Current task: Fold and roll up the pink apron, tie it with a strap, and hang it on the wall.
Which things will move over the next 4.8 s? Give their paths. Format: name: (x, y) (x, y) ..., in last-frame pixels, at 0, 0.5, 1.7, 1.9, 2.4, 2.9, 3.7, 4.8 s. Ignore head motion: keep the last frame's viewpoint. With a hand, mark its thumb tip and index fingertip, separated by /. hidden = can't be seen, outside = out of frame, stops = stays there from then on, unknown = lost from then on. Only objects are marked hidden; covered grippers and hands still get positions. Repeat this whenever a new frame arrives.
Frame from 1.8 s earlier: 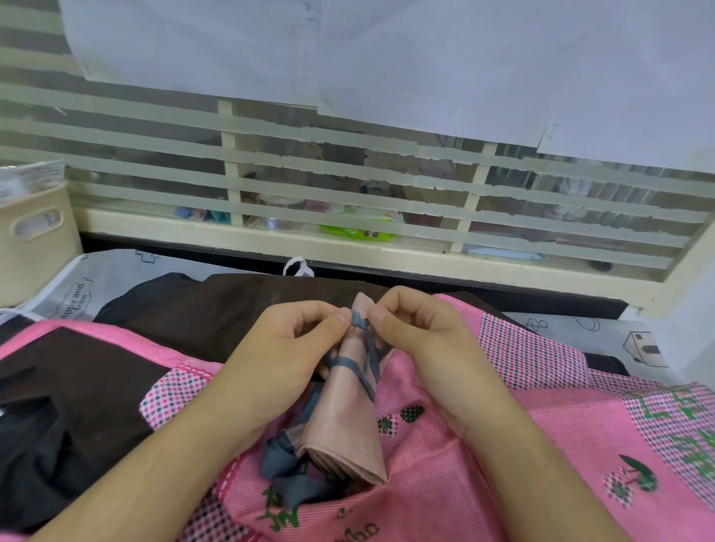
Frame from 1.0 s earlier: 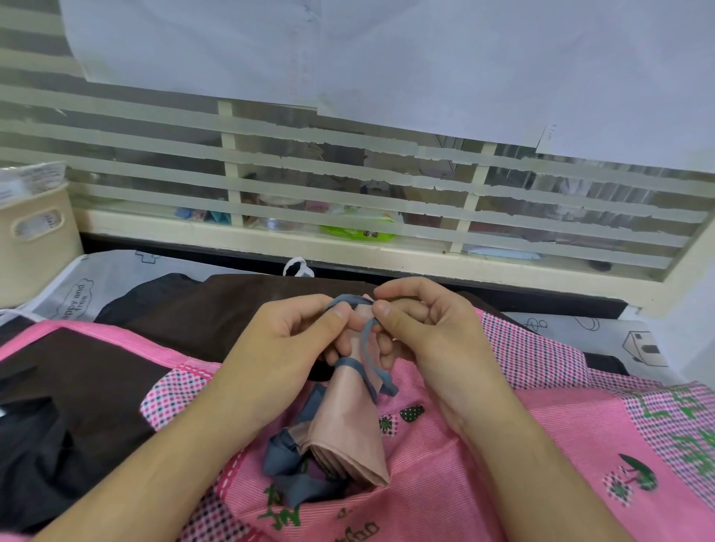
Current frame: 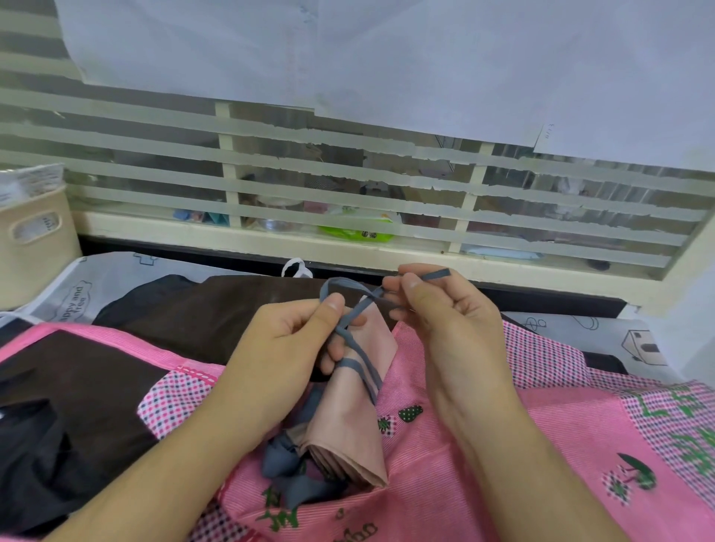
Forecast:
pale pink rolled apron with gray straps: (350, 397) (344, 401) (342, 398) (341, 402) (345, 398) (347, 398) (348, 400) (337, 390)
left hand: (338, 296)/(364, 329) (330, 291)/(345, 320) (319, 282)/(349, 317) (323, 283)/(352, 320) (337, 291)/(358, 319) (334, 291)/(352, 319) (338, 292)/(360, 321) (267, 275)/(269, 305)
right hand: (407, 284)/(400, 274) (378, 301)/(336, 355) (356, 313)/(355, 318) (334, 348)/(346, 324) (368, 334)/(347, 329) (355, 333)/(365, 339) (367, 325)/(348, 322) (432, 316)/(449, 325)

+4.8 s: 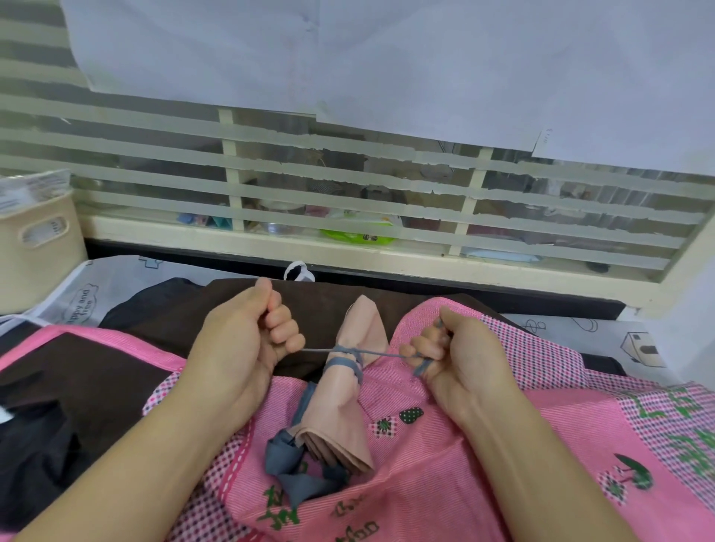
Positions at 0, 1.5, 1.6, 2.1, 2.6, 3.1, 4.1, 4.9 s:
pale pink rolled apron with gray straps: (338, 391) (353, 393) (347, 393) (337, 395) (322, 406) stops
left hand: (269, 278)/(272, 308) (355, 337)/(363, 314) (357, 333)/(364, 310) (327, 322)/(339, 329) (340, 344)/(349, 352) (363, 360)/(367, 366) (353, 323)/(353, 355) (349, 335)/(350, 344)
right hand: (432, 319)/(449, 328) (365, 328)/(365, 337) (363, 336)/(365, 348) (376, 334)/(388, 367) (369, 332)/(367, 349) (382, 303)/(353, 317) (352, 341)/(354, 322) (338, 358)/(348, 332)

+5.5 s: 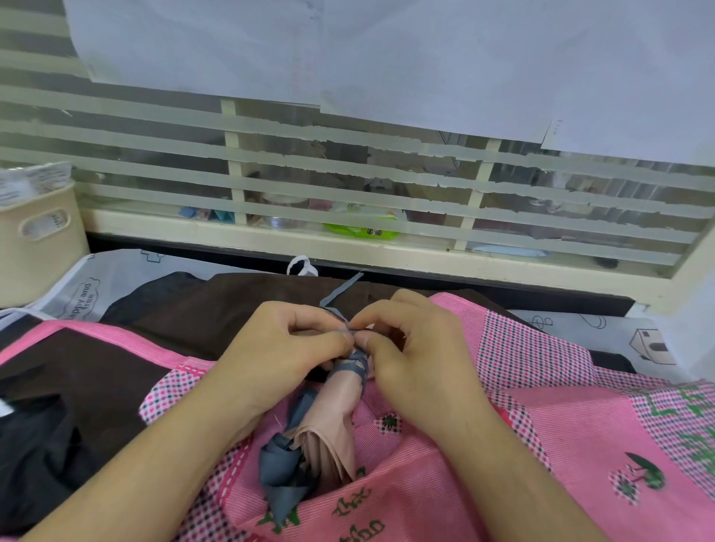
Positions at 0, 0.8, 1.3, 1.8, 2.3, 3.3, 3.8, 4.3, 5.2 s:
pale pink rolled apron with gray straps: (338, 397) (356, 383) (353, 383) (349, 372) (345, 370) (338, 373) (305, 293) (266, 281) (342, 259)
left hand: (349, 342)/(355, 343) (338, 318)/(321, 293) (368, 348)/(353, 333) (328, 321)/(311, 335) (308, 323)/(301, 344) (357, 346)/(342, 343) (286, 284)/(307, 265) (249, 270)/(262, 257) (347, 326)/(342, 293)
right hand: (362, 337)/(349, 331) (372, 329)/(350, 338) (364, 332)/(351, 343) (385, 338)/(371, 323) (385, 334)/(373, 327) (367, 316)/(366, 301) (356, 315)/(338, 332) (391, 330)/(409, 366) (385, 269)/(394, 251)

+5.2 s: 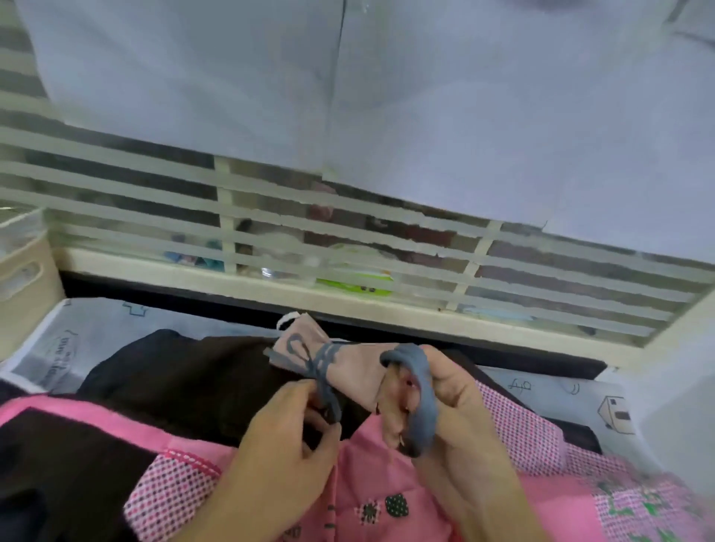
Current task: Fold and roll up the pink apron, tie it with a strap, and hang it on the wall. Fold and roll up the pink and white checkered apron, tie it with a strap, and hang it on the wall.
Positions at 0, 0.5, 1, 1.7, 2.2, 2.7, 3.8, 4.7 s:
pale pink rolled apron with gray straps: (337, 364) (427, 6) hidden hidden outside outside outside hidden
pink and white checkered apron: (419, 514) (419, 514) hidden hidden hidden hidden hidden outside

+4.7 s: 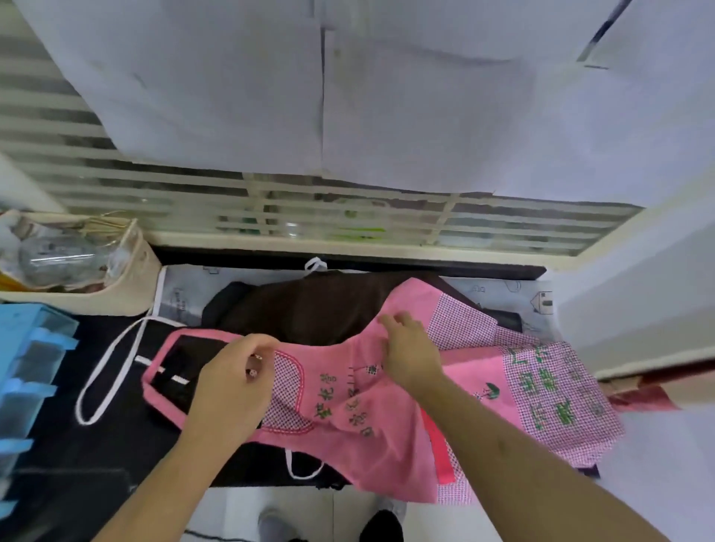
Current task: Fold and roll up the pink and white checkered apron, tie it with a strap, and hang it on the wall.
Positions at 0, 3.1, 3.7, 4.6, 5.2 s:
pink and white checkered apron: (408, 397) (409, 302) (349, 364) (377, 493) (378, 401)
left hand: (271, 360)/(284, 347) (209, 325)/(238, 309) (277, 389)/(294, 389) (233, 533)/(242, 509) (233, 380)/(242, 380)
right hand: (392, 348)/(380, 320) (582, 367)/(536, 337) (475, 415)/(453, 410) (540, 515)/(538, 511) (531, 408)/(547, 408)

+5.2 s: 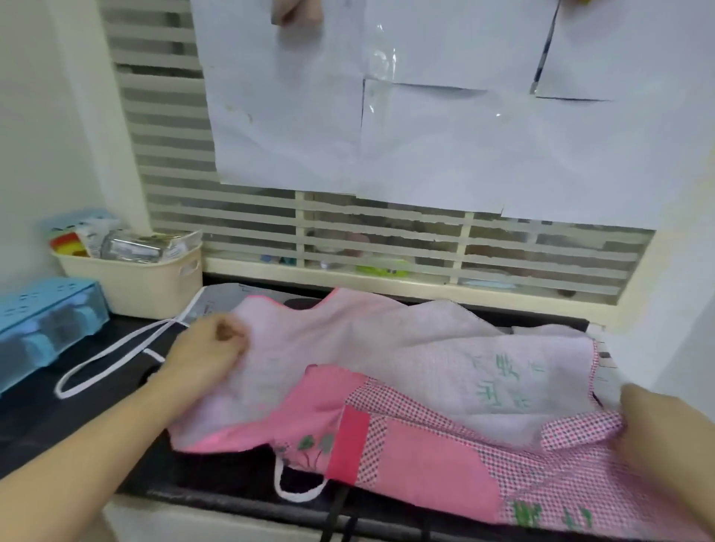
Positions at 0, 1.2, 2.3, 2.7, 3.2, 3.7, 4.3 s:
pink and white checkered apron: (402, 402) (374, 375) (366, 371) (361, 374) (372, 395) (369, 401) (412, 404)
left hand: (239, 343)/(249, 342) (197, 416)/(202, 405) (37, 289)/(40, 281) (53, 363)/(46, 323) (301, 407)/(280, 352) (256, 330)/(268, 333) (306, 347)/(318, 323)
right hand: (625, 452)/(647, 445) (244, 346)/(254, 343) (218, 402)/(205, 361) (224, 369)/(225, 343) (355, 397)/(331, 403) (515, 453)/(506, 443) (663, 448)/(644, 447)

